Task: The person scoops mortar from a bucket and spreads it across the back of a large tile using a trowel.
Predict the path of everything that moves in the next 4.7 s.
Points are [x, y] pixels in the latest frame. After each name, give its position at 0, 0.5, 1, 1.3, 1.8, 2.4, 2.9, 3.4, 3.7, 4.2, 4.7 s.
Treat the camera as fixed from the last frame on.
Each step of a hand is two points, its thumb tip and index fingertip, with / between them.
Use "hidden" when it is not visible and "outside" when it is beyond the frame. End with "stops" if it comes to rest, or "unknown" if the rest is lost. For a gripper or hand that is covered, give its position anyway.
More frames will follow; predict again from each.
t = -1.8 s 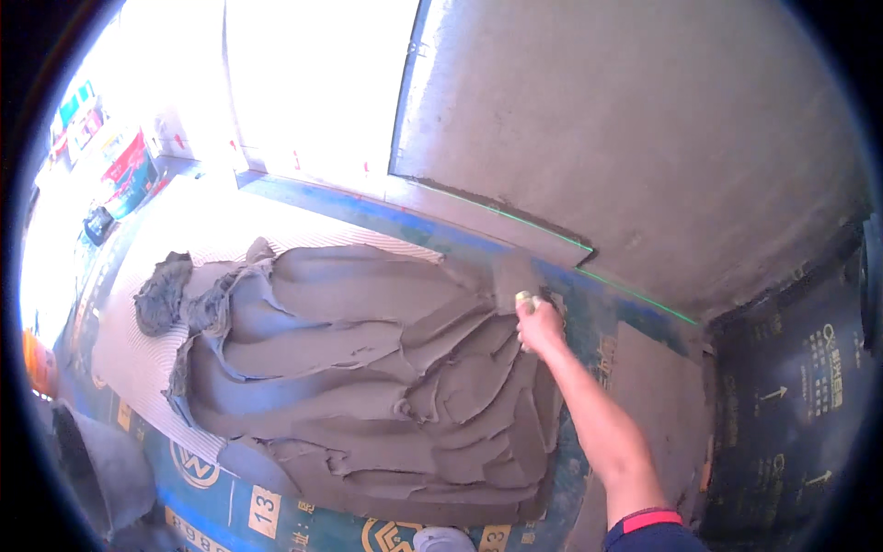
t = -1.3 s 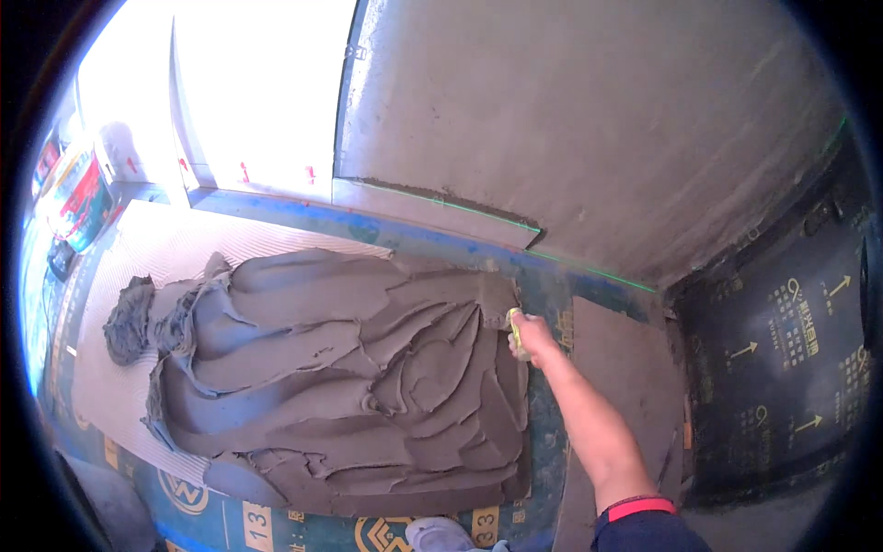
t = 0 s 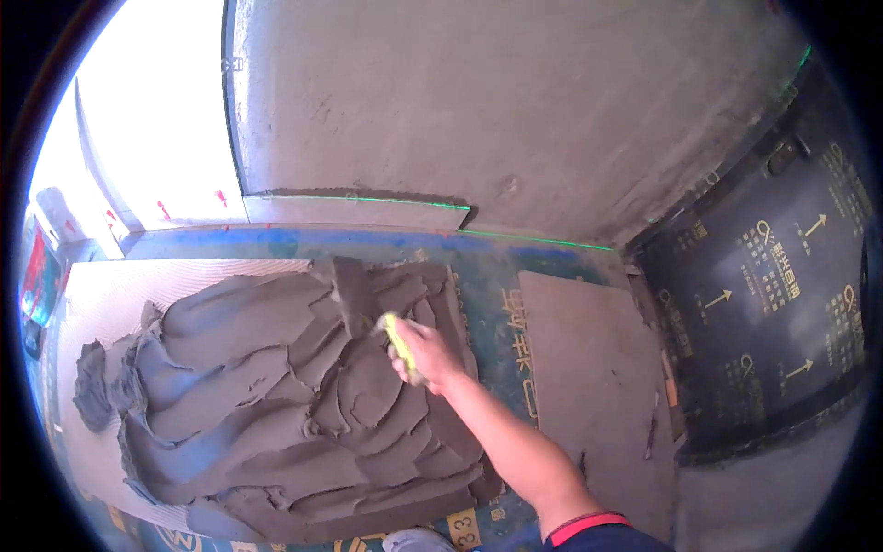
trowel with yellow-green handle: [363, 309] [476, 301] [478, 335] [536, 388] [496, 471] [470, 374] [491, 278] [484, 288] [452, 318] [488, 443] [392, 498]
right hand: [400, 322]/[388, 328] [476, 310]/[473, 313] [475, 356]/[480, 350] [529, 425]/[526, 427] [482, 488]/[478, 496] [447, 368]/[444, 379] [480, 314]/[483, 318] [480, 327]/[486, 329] [477, 313]/[482, 335] [512, 447]/[508, 464] [422, 520]/[421, 537]

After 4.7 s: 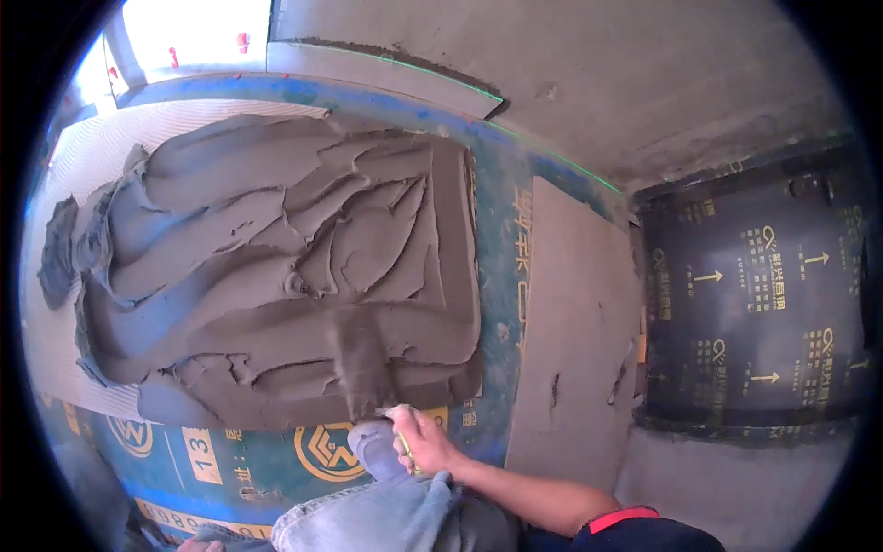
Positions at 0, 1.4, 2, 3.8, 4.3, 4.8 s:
trowel with yellow-green handle: [368, 382] [351, 401] [418, 176] [467, 129] [317, 112] [373, 139]
left hand: outside/[215, 545] outside outside [150, 512]/[144, 495] unknown
right hand: [399, 411]/[392, 433] [387, 430]/[407, 409] [436, 189]/[455, 193] [480, 150]/[488, 161] [347, 106]/[347, 125] [403, 131]/[392, 148]

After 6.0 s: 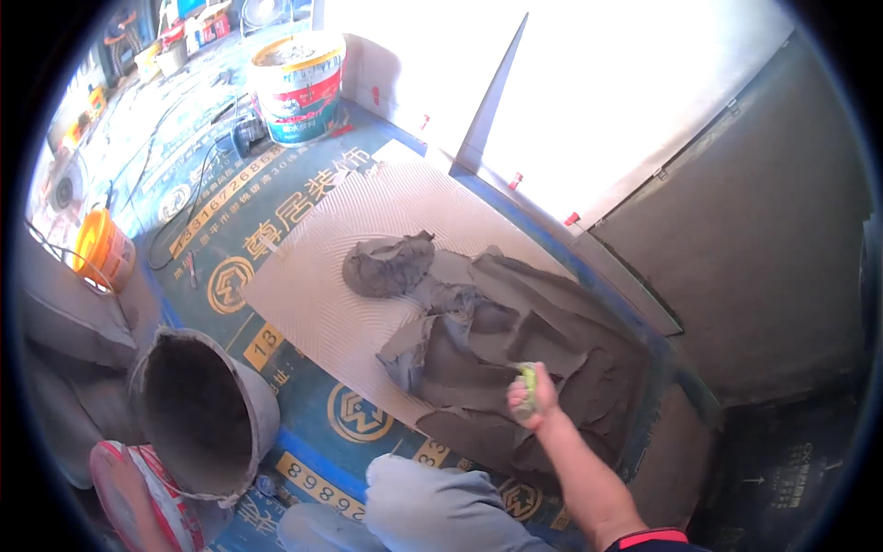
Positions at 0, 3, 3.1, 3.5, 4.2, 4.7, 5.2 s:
trowel with yellow-green handle: [533, 356] [592, 498] [578, 497] [429, 425] [488, 410] [371, 360] [427, 418]
right hand: [541, 361]/[524, 376] [595, 498]/[582, 510] [579, 498]/[571, 508] [427, 438]/[418, 460] [497, 415]/[483, 439] [386, 374]/[388, 382] [411, 435]/[419, 442]

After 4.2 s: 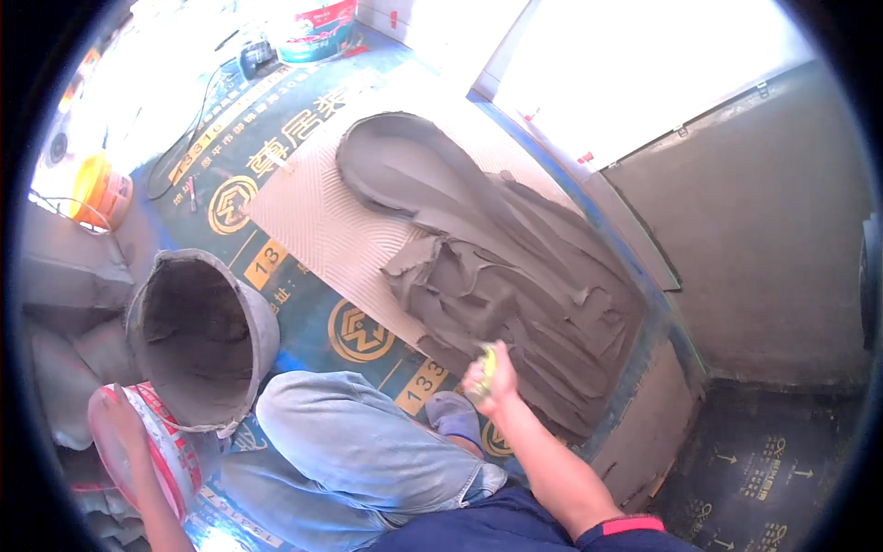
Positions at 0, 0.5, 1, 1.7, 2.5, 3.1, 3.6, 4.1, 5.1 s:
trowel with yellow-green handle: [490, 335] [377, 277] [430, 339] [447, 271] [431, 234] [412, 187] [223, 281] [201, 304] [360, 266]
right hand: [498, 342]/[483, 365] [393, 291]/[393, 301] [413, 356]/[420, 364] [461, 292]/[480, 288] [438, 258]/[455, 260] [426, 209]/[436, 221] [287, 296]/[284, 274] [240, 317]/[263, 297] [420, 272]/[413, 257]

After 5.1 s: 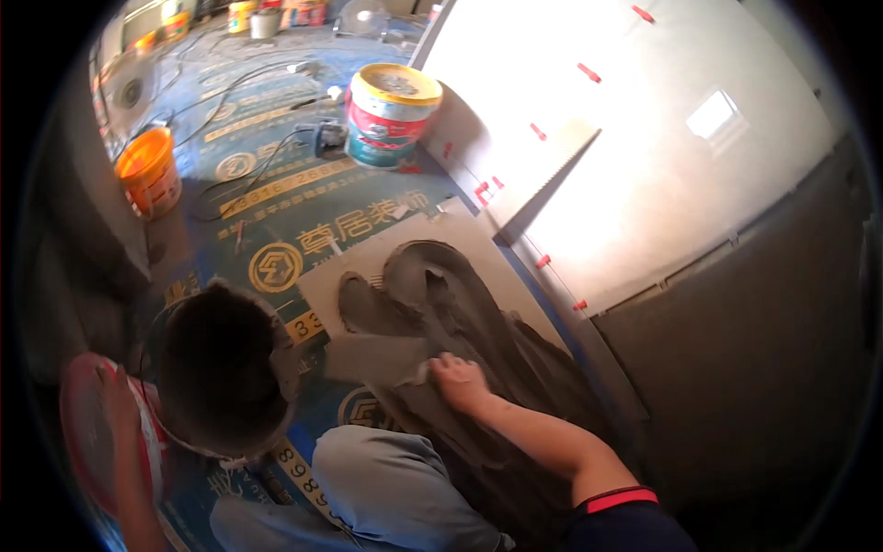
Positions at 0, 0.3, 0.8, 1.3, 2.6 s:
trowel with yellow-green handle: [389, 363] [430, 328] [502, 305] [513, 355] [590, 375]
left hand: [119, 374]/[104, 363] [116, 372]/[101, 366] [105, 371]/[88, 368] [122, 374]/[101, 356] [136, 371]/[124, 363]
right hand: [440, 380]/[436, 366] [438, 353]/[452, 348] [494, 319]/[498, 330] [521, 364]/[518, 380] [587, 379]/[588, 389]

